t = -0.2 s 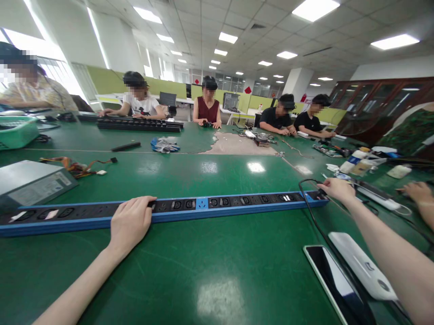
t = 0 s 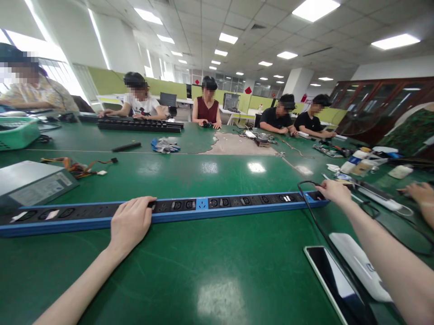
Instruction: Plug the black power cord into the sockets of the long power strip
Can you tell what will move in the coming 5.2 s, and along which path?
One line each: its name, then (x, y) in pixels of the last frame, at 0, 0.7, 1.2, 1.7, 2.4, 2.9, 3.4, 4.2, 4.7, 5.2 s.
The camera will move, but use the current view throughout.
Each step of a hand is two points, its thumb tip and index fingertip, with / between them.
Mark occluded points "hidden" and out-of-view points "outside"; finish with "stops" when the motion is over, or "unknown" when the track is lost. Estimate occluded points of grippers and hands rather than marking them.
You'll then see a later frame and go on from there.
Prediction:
black power cord: (317, 226) (317, 223) (305, 229) (287, 237) (210, 254) (161, 276) (110, 285) (103, 284) (101, 290) (95, 291)
left hand: (149, 208)/(156, 200) (149, 208)/(156, 200) (149, 207)/(156, 201) (147, 208)/(154, 202) (140, 210)/(149, 203) (138, 210)/(147, 203) (100, 207)/(113, 201) (35, 217)/(52, 207) stops

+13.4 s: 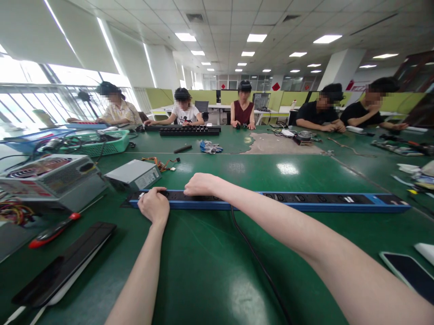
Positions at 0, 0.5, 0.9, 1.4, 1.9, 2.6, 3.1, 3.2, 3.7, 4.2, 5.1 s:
black power cord: (247, 240) (203, 258) (277, 242) (247, 250) (233, 254) (235, 252) (241, 248) (257, 243) (280, 250) (273, 252) (268, 252)
left hand: (158, 194)/(164, 189) (158, 195)/(165, 190) (161, 194)/(167, 189) (221, 196)/(225, 192) (219, 196)/(225, 193) (220, 196)/(224, 193) (220, 196)/(224, 193) (220, 196)/(225, 193) (220, 196)/(225, 192) (220, 196)/(225, 192) (227, 197)/(231, 189)
right hand: (192, 193)/(193, 195) (206, 168)/(203, 163) (249, 169)/(247, 164) (230, 189)/(233, 189) (226, 193)/(227, 190) (227, 193)/(227, 190) (232, 180)/(233, 180) (242, 171)/(243, 172) (267, 189)/(269, 191) (264, 189)/(266, 191) (263, 189)/(266, 191)

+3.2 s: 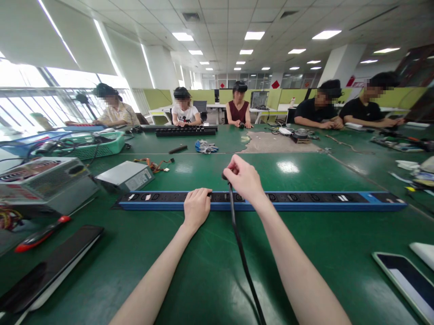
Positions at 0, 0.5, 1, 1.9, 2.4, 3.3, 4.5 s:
black power cord: (239, 246) (266, 253) (259, 254) (254, 255) (268, 256) (262, 257) (312, 258)
left hand: (208, 197)/(213, 193) (208, 197)/(213, 193) (208, 197)/(213, 193) (214, 198)/(219, 190) (238, 211)/(247, 198) stops
right hand: (226, 171)/(229, 172) (255, 189)/(257, 191) (252, 189)/(254, 191) (252, 190)/(254, 192) (253, 191)/(255, 192) (251, 194)/(252, 193) (286, 193)/(288, 192)

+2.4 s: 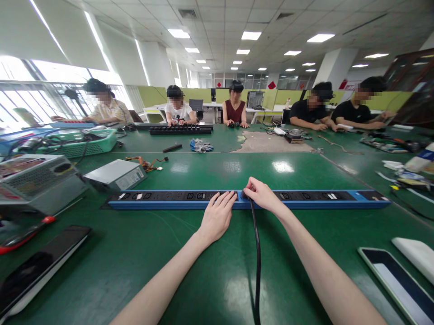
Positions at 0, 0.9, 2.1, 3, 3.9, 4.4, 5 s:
black power cord: (258, 253) (253, 255) (301, 255) (299, 253) (305, 257) (301, 252) (310, 237)
right hand: (245, 190)/(248, 191) (244, 192)/(244, 192) (278, 192)/(280, 191) (277, 192)/(278, 192) (304, 184)/(305, 187) (307, 197)/(312, 190) (311, 172)/(320, 178)

